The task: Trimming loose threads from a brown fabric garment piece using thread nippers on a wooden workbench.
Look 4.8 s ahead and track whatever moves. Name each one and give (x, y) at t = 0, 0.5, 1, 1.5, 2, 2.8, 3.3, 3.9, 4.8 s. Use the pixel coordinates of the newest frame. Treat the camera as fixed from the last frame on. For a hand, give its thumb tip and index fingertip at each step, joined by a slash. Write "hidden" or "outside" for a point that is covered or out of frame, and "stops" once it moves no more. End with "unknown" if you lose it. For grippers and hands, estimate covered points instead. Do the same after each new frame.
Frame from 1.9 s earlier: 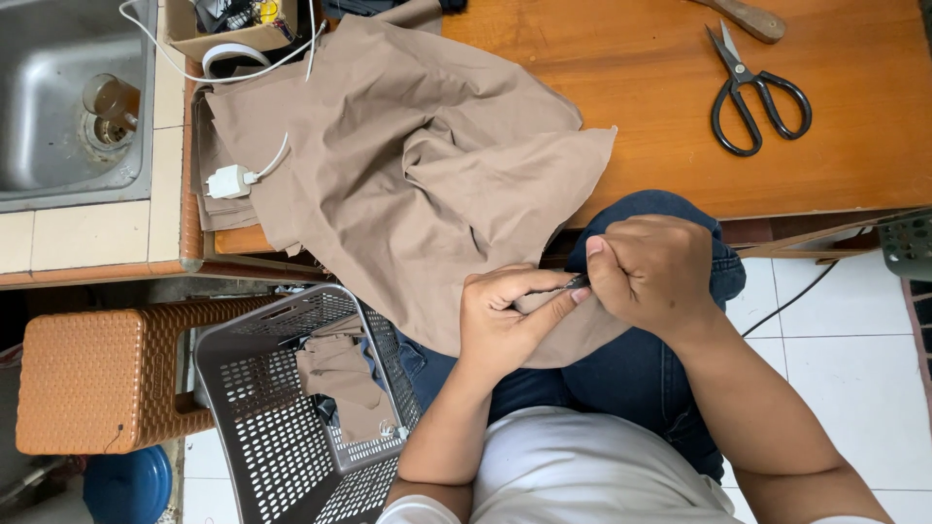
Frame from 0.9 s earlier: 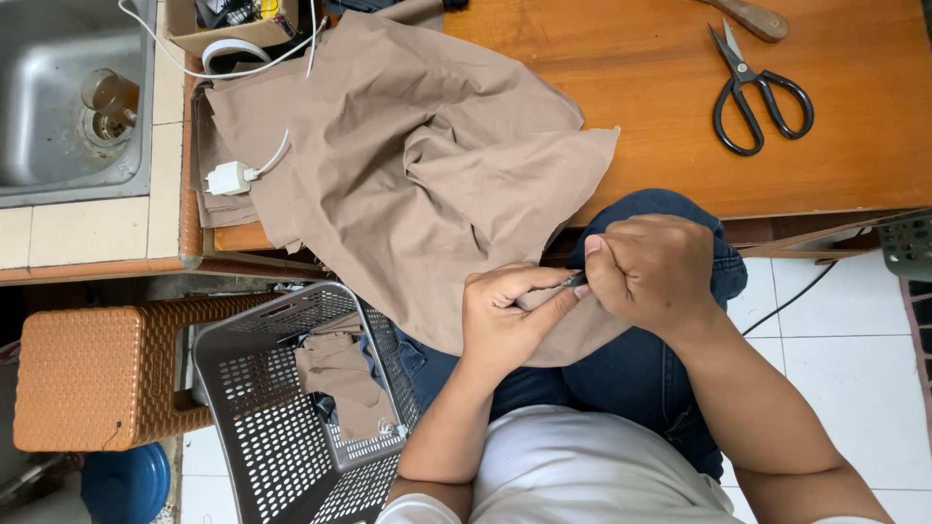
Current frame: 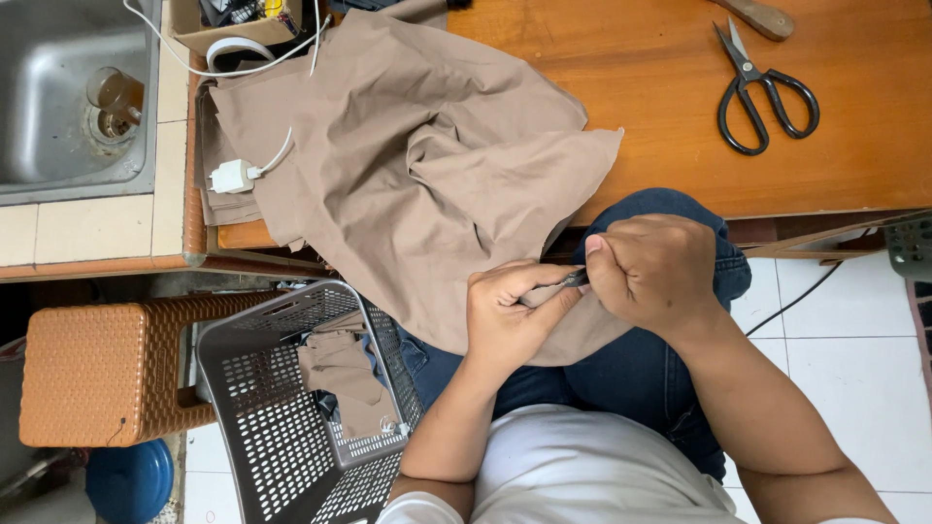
brown fabric garment piece: (446, 183) (447, 183) (447, 183) (448, 182) (447, 182) (437, 192) (461, 198) (431, 189) (436, 199)
black thread nippers: (580, 277) (578, 276) (578, 276) (579, 276) (578, 274) (681, 257) (792, 292) (698, 257) (671, 277)
left hand: (583, 280)/(582, 273) (580, 277)/(579, 273) (583, 274)/(582, 273) (581, 274)/(584, 273) (584, 269)/(587, 268) (619, 276)/(611, 262) (592, 212)/(562, 212) (471, 309)/(487, 292) (482, 276)/(498, 258)
right hand: (602, 227)/(634, 283) (601, 228)/(629, 282) (600, 226)/(631, 283) (602, 227)/(630, 284) (604, 226)/(633, 286) (594, 290)/(654, 279) (704, 314)/(763, 311) (625, 296)/(683, 284) (589, 275)/(641, 303)

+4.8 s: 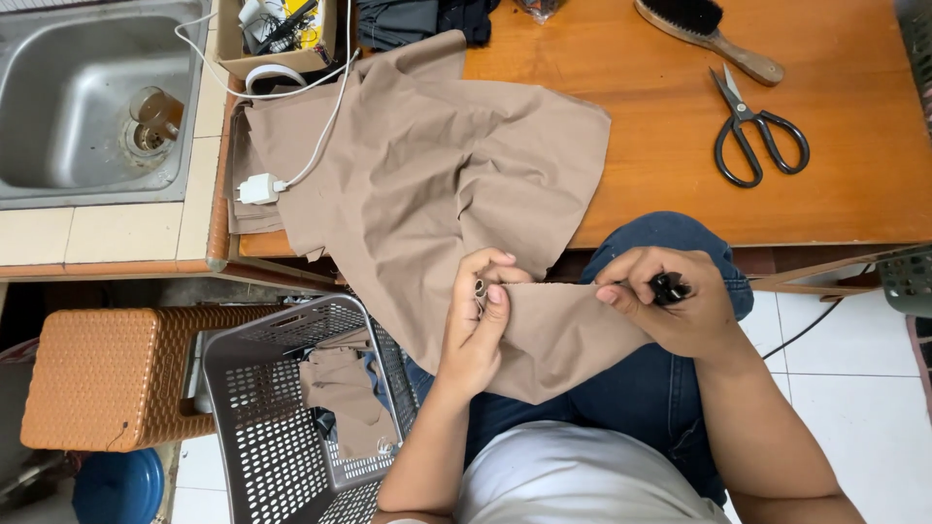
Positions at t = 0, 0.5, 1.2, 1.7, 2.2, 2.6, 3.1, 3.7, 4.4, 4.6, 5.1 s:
black thread nippers: (667, 288) (650, 298) (633, 299) (579, 304) stops
left hand: (493, 283)/(508, 268) (483, 291)/(517, 310) (576, 312)/(521, 328) (576, 317)/(534, 307) (586, 325)/(545, 305) (576, 324)/(538, 308) (577, 322)/(543, 312) (579, 324)/(541, 306) (570, 320)/(532, 319) (572, 319)/(537, 322) (573, 321)/(541, 326)
right hand: (592, 285)/(640, 312) (579, 289)/(625, 315) (657, 296)/(610, 293) (589, 257)/(615, 313) (585, 259)/(617, 316) (586, 261)/(617, 315) (588, 261)/(618, 314) (588, 258)/(627, 317) stops

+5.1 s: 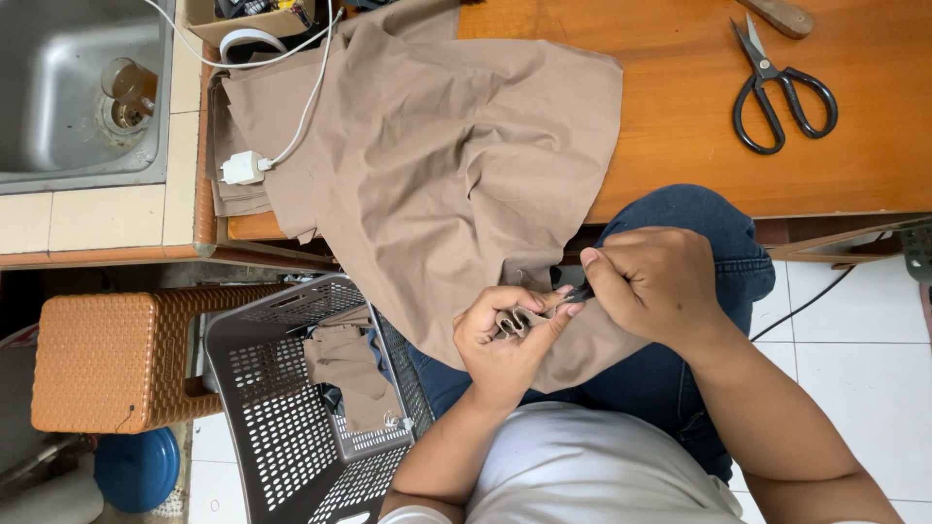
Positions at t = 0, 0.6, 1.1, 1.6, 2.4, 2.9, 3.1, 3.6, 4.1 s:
left hand: (579, 306)/(544, 312) (578, 305)/(543, 308) (573, 301)/(542, 310) (574, 301)/(540, 307) (574, 304)/(530, 301) (570, 301)/(523, 304) stops

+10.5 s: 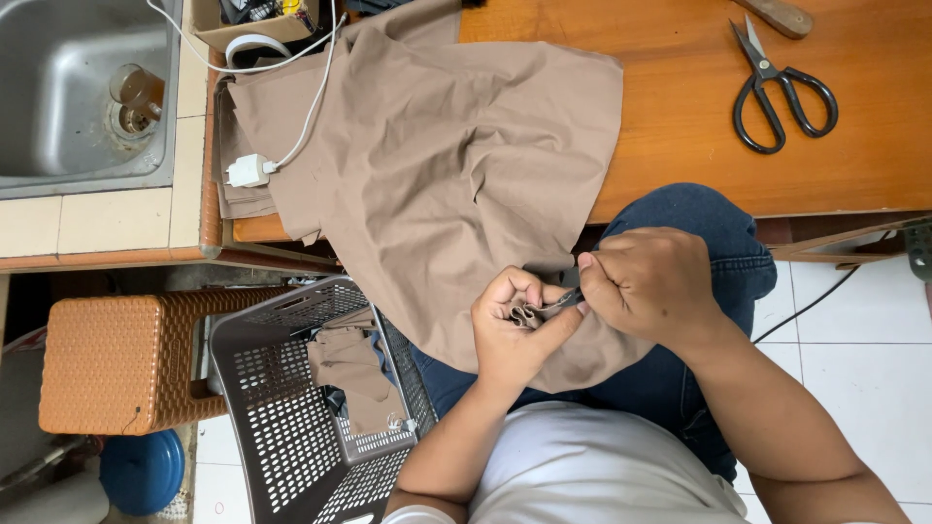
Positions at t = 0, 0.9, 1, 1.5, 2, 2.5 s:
left hand: (584, 305)/(539, 308) (577, 302)/(560, 299) (576, 302)/(562, 297) (584, 302)/(569, 297) (586, 300)/(574, 298) (572, 301)/(567, 295)

